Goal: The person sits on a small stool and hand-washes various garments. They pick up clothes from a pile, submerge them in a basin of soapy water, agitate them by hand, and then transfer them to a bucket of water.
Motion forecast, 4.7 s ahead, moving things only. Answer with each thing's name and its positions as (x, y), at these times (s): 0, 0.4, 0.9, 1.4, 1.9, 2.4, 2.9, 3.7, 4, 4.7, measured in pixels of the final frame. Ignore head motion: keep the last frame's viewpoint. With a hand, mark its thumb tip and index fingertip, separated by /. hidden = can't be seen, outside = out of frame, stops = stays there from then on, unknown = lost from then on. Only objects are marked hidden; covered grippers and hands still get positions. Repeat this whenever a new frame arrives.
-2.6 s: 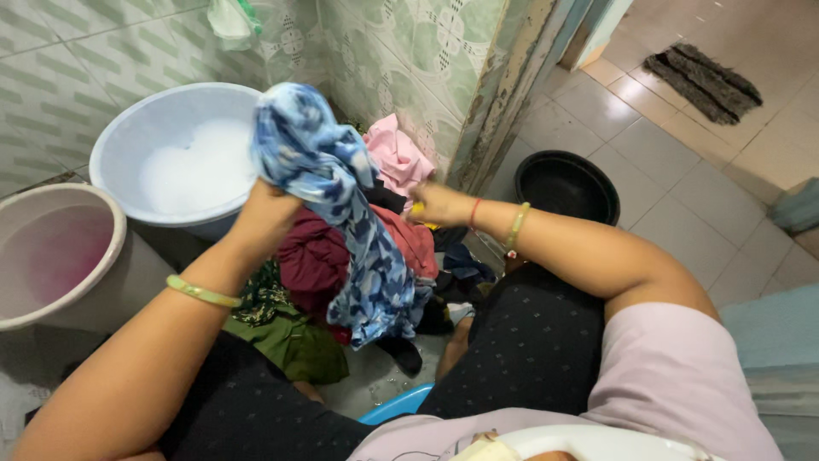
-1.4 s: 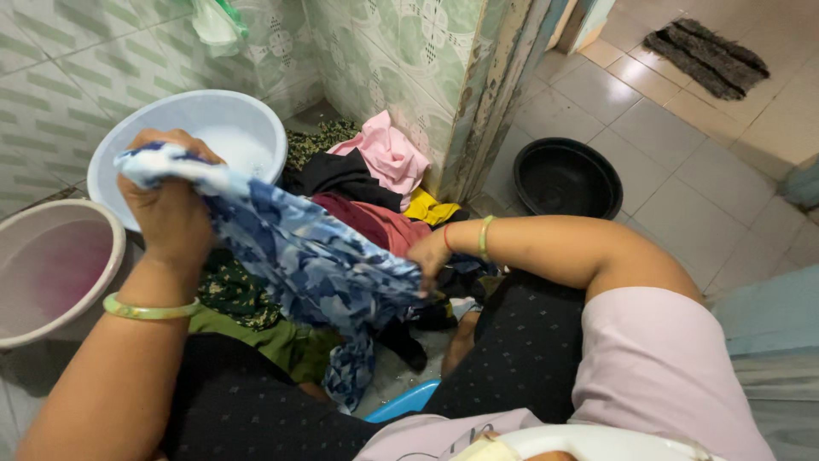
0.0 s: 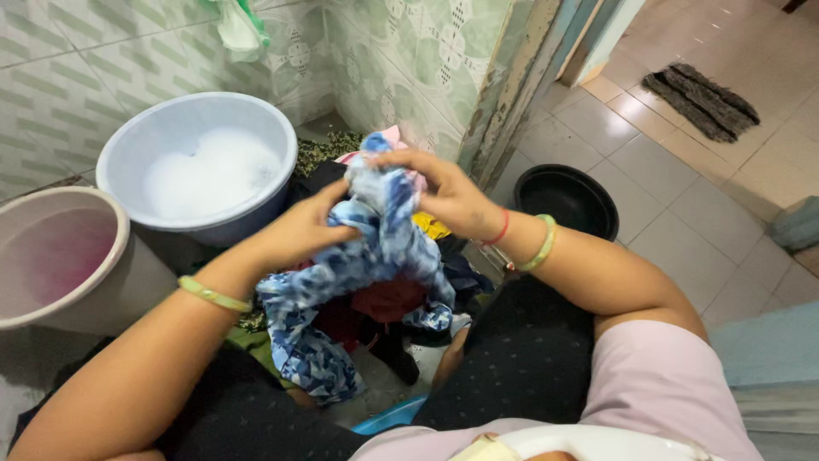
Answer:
blue camouflage garment: (358, 250) (322, 176) (343, 189) (351, 245) (250, 301) (194, 365) (194, 365) (194, 365) hidden hidden
light pink garment: (394, 138) (394, 138) (394, 138) (394, 138) (394, 138) (394, 138) (365, 130) (291, 231) (143, 294) (188, 328)
yellow garment: (430, 225) (430, 225) (430, 225) (430, 225) (430, 225) (430, 225) (431, 229) (368, 326) (297, 384) (181, 419)
bundle of black and dark clothes: (322, 179) (322, 179) (322, 179) (322, 179) (322, 179) (322, 179) (353, 196) (316, 354) (273, 427) (222, 460)
dark green gold-patterned garment: (320, 151) (320, 151) (320, 151) (320, 151) (320, 151) (320, 151) (320, 151) (210, 237) (10, 375) (56, 432)
blue plastic mug: hidden hidden hidden hidden hidden hidden hidden (350, 199) (350, 199) (338, 242)
left hand: (353, 230)/(357, 189) (269, 126)/(281, 106) (212, 200)/(209, 192) (343, 233)/(349, 205) (257, 286)/(230, 245) (368, 208)/(356, 177) (365, 197)/(335, 180) (272, 290)/(252, 289) (135, 372)/(91, 387) (154, 372)/(109, 380)
right hand: (405, 196)/(390, 152) (349, 272)/(342, 202) (417, 138)/(401, 124) (348, 182)/(330, 167) (391, 205)/(379, 177) (429, 230)/(440, 223) (409, 222)/(418, 233) (345, 324)/(339, 324) (263, 368)/(243, 375) (362, 235)/(362, 226)

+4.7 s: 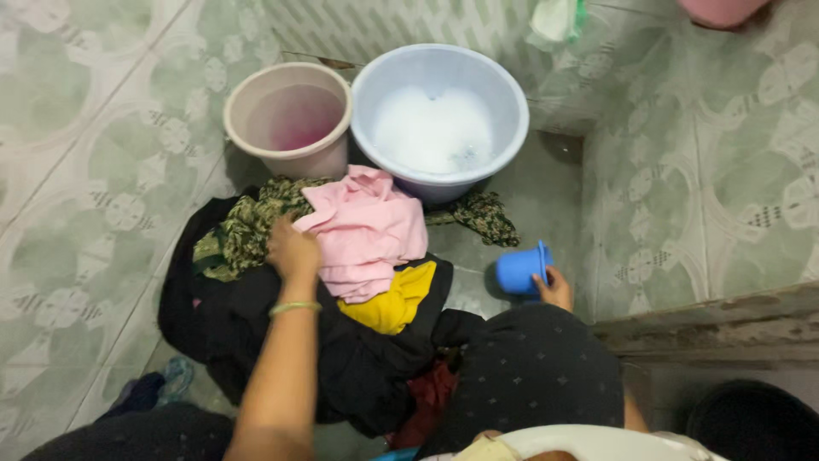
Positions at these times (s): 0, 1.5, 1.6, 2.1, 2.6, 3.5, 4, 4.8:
light pink garment: (363, 230) (271, 193) stops
bundle of black and dark clothes: (307, 339) (231, 322) stops
dark green gold-patterned garment: (250, 224) (191, 213) stops
blue plastic mug: (523, 270) (548, 320) (548, 320) hidden hidden hidden hidden hidden
pale pink bucket: (290, 122) (290, 122) (290, 122) (290, 122) (266, 99) (597, 195) (559, 176) (551, 154)
left hand: (315, 235)/(290, 215) (322, 282)/(281, 243) (316, 280)/(267, 242) (312, 283)/(255, 252) (310, 283)/(264, 258) (317, 276)/(266, 246) (313, 278)/(262, 249) (312, 285)/(264, 260)
right hand: (526, 270)/(531, 262) (545, 247)/(540, 226) (508, 220)/(496, 201) (318, 127)/(306, 112) (305, 157)/(302, 148) (581, 226)/(590, 203) (536, 209)/(540, 202) (440, 235)/(445, 230)

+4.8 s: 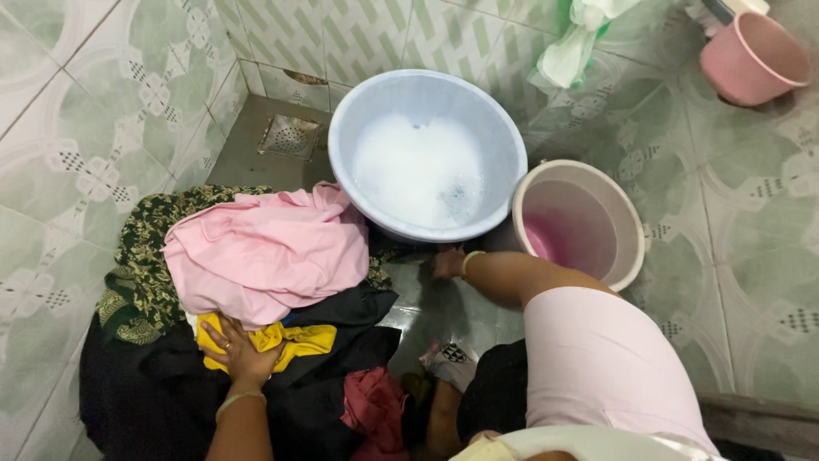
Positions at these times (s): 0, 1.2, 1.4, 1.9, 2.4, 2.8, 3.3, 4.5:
light blue wash basin: (427, 156) (409, 187) (397, 220) (402, 234) (404, 242) stops
left hand: (288, 341)/(231, 314) (288, 333)/(231, 306) (285, 335)/(236, 308) (242, 297)/(171, 288) (315, 229)/(287, 187) (306, 226)/(287, 190) stops
right hand: (431, 279)/(435, 272) (426, 286)/(399, 263) (411, 330)/(381, 303) (393, 276)/(387, 251) (414, 272)/(416, 261) (406, 299)/(409, 291) (404, 310)/(406, 304) (400, 304)/(404, 300)

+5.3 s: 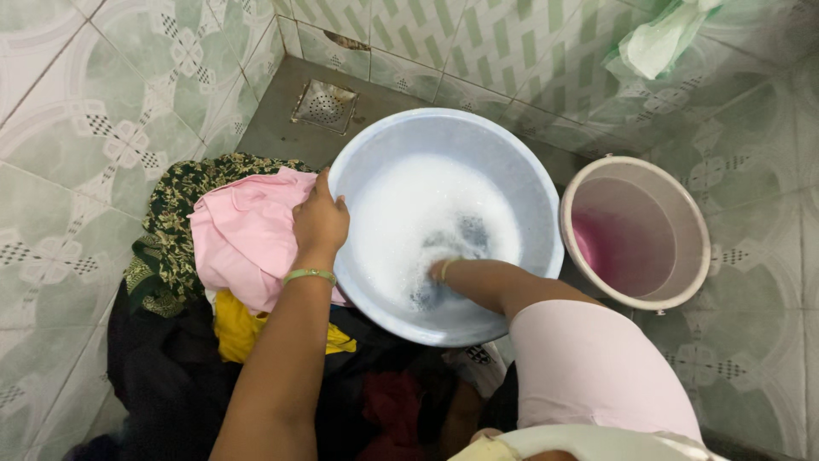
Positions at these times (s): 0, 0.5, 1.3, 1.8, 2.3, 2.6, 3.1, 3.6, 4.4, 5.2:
light pink garment: (247, 233) (247, 233) (247, 233) (247, 233) (247, 233) (247, 233) (283, 243) (275, 260) (207, 362) (436, 190)
light blue wash basin: (443, 227) (443, 228) (442, 228) (440, 223) (437, 251) (437, 251) (437, 251) (439, 240) stops
left hand: (342, 201)/(324, 171) (341, 199)/(325, 171) (342, 198)/(325, 176) (337, 214)/(319, 196) (345, 276)/(317, 261) (351, 296)/(309, 282) (281, 274)/(270, 260) (247, 292)/(248, 272) outside/(67, 454) (347, 255)/(339, 246)
right hand: (429, 289)/(433, 286) (436, 297)/(441, 295) (457, 265)/(463, 265) (389, 293)/(381, 293) (433, 237)/(441, 228) (461, 237)/(451, 210) (422, 266)/(416, 230) (425, 331)/(410, 306) (366, 410)/(344, 296) (488, 190)/(505, 143)

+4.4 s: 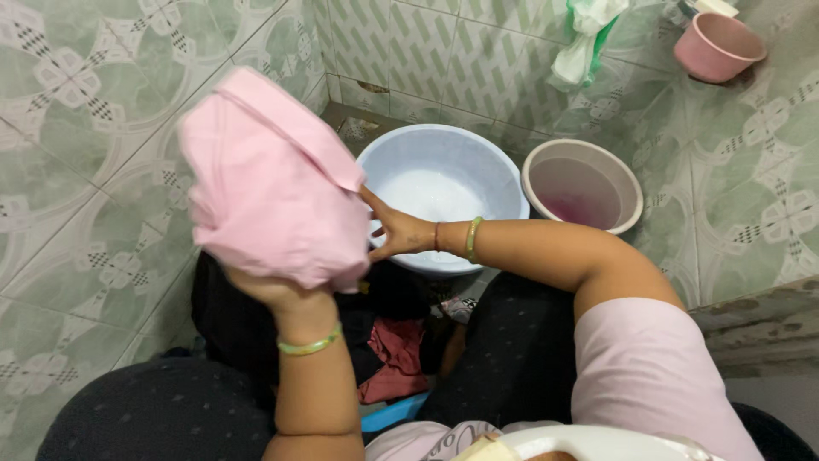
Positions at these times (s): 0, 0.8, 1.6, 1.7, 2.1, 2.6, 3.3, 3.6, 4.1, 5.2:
light pink garment: (275, 186) (423, 161) (415, 214) (414, 222) (404, 226) (394, 210) (405, 221) (392, 236) (406, 225) (419, 165)
left hand: (213, 229)/(214, 194) (355, 199)/(349, 194) (368, 197)/(357, 185) (368, 196)/(358, 185) (367, 195)/(359, 186) (370, 197)/(362, 188) (368, 196)/(361, 187) (366, 195)/(359, 186) (366, 197)/(361, 190) (383, 169)/(378, 156)
right hand: (367, 265)/(353, 191) (460, 157)/(471, 123) (436, 237)/(415, 224) (431, 244)/(415, 231) (412, 220)/(407, 225) (420, 237)/(408, 211) (438, 214)/(431, 201) (415, 252)/(396, 239) (427, 213)/(419, 217) (429, 166)/(422, 147)

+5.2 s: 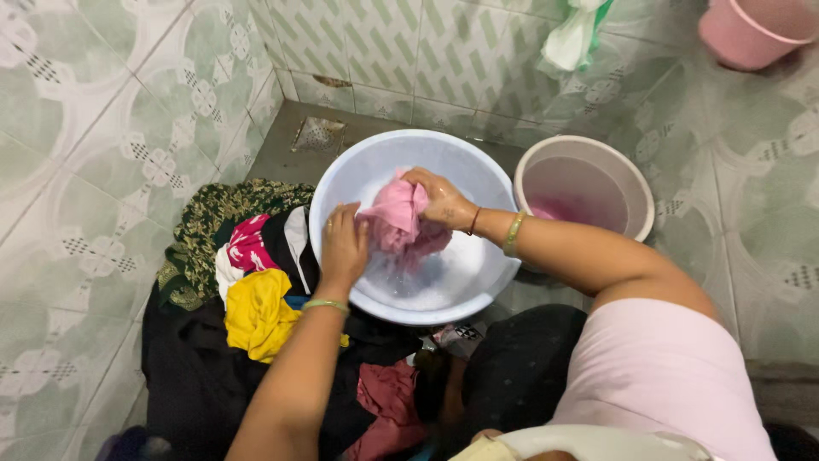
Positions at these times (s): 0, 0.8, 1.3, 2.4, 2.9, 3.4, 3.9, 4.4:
light pink garment: (401, 220) (418, 210) (414, 200) (407, 237) (528, 120) (546, 206) stops
yellow garment: (262, 314) (262, 314) (262, 314) (262, 314) (285, 319) (266, 237) (465, 148) (468, 183)
left hand: (361, 219)/(353, 203) (376, 197)/(400, 186) (376, 192)/(383, 172) (381, 223)/(390, 216) (287, 310)/(254, 303) (243, 222)/(244, 213) (446, 228)/(399, 157) (398, 220)/(395, 215)
right hand: (414, 209)/(404, 186) (465, 192)/(430, 184) (425, 194)/(399, 201) (403, 239)/(401, 214) (539, 119)/(561, 101) (476, 186)/(480, 155) (466, 178)/(456, 130) (482, 183)/(461, 162)

